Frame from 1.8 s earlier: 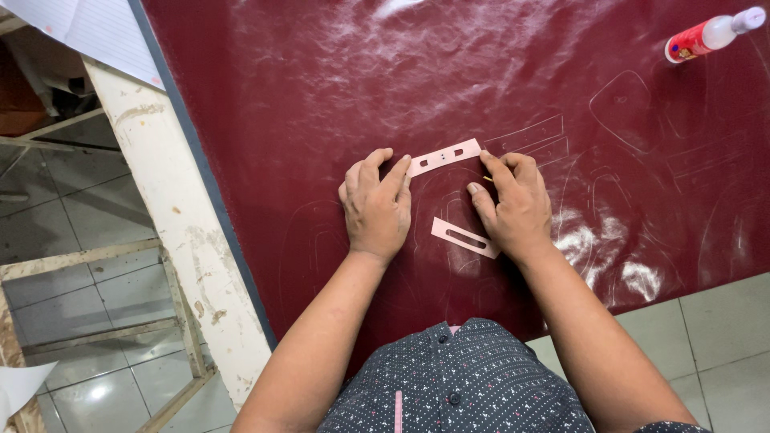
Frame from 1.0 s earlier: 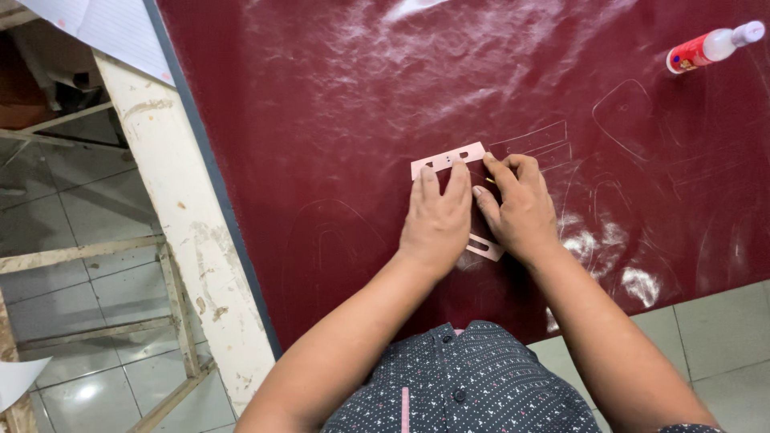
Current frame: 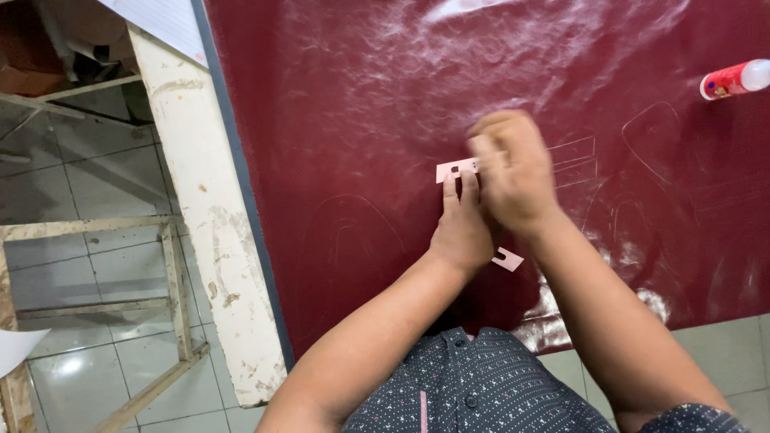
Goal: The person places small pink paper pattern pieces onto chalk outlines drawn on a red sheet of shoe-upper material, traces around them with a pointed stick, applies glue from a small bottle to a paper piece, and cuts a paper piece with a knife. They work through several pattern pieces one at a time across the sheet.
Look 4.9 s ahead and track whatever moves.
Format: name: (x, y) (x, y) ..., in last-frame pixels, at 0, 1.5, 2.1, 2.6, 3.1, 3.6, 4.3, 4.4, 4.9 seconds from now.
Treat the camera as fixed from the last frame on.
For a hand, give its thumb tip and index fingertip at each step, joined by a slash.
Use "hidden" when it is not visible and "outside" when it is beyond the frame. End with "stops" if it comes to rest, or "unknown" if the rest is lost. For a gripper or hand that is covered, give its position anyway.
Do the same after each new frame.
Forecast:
pink paper pattern with two small holes: (467, 167) (408, 192) (411, 186) stops
thin pointed tracing stick: hidden (456, 212) hidden hidden (450, 220) (450, 221) (450, 222) (455, 218) (440, 172)
left hand: (495, 217)/(482, 171) (368, 221)/(362, 203) (366, 218)/(358, 201) (378, 221)/(375, 193) (377, 221)/(376, 193) (439, 237)/(421, 192) (439, 240)/(421, 189) (440, 239)/(423, 188) (445, 235)/(428, 189)
right hand: (477, 142)/(475, 142) (455, 210)/(451, 195) (440, 208)/(436, 181) (440, 233)/(442, 195) (438, 228)/(445, 188) (440, 227)/(445, 188) (442, 230)/(446, 189) (451, 224)/(451, 189) (430, 175)/(427, 168)

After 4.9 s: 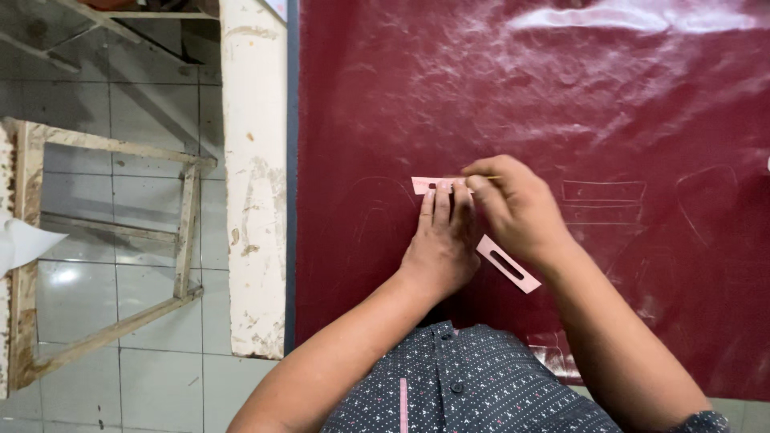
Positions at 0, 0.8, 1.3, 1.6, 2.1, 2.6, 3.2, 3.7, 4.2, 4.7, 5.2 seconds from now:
pink paper pattern with two small holes: (445, 184) (422, 185) (451, 183) (451, 183) (468, 185) (469, 183) (451, 183) (452, 184) (445, 184) (451, 185) (451, 185)
thin pointed tracing stick: (486, 178) (491, 179) (494, 179) (504, 179) (495, 195) (441, 193) (500, 190) (494, 191) (455, 188) (484, 183) (463, 190)
left hand: (469, 242)/(465, 193) (469, 242)/(470, 203) (468, 241)/(464, 191) (454, 230)/(464, 188) (452, 175)/(447, 151) (447, 159)/(448, 152) (455, 236)/(458, 191) (457, 242)/(458, 193) (461, 243)/(461, 205) (457, 240)/(459, 197) (459, 243)/(458, 199)
right hand: (475, 179)/(474, 171) (419, 178)/(423, 176) (491, 181)/(498, 175) (506, 180)/(512, 177) (499, 199)/(504, 193) (439, 212)/(437, 201) (500, 190)/(502, 185) (493, 192)/(497, 189) (456, 196)/(458, 189) (480, 185)/(483, 181) (472, 199)/(476, 193)

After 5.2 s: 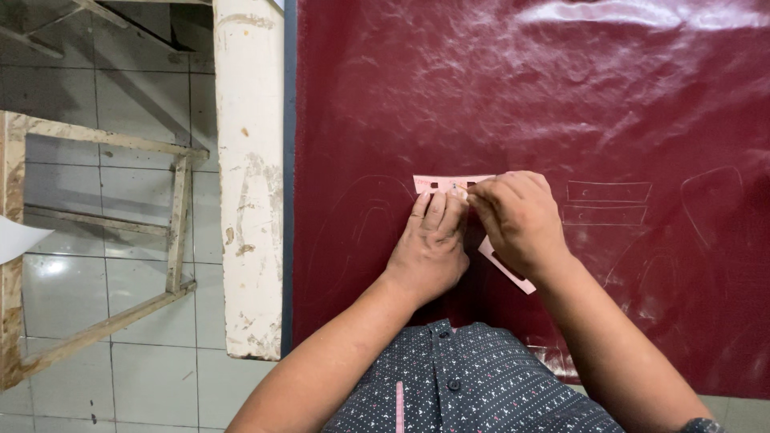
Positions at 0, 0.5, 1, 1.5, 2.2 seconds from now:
pink paper pattern with two small holes: (454, 184) (449, 183) (437, 254) stops
pink paper pattern with long slot: (505, 268) (505, 268) (514, 269) (523, 256) (524, 271)
thin pointed tracing stick: (467, 190) (470, 189) (509, 240) (540, 280) hidden
left hand: (460, 243)/(461, 198) (459, 246)/(459, 210) (431, 283)/(436, 253) (340, 259)/(318, 222) (338, 256)/(317, 214)
right hand: (476, 199)/(480, 193) (472, 199)/(477, 193) (517, 290)/(538, 266) (519, 276)/(536, 269) (518, 278)/(536, 268)

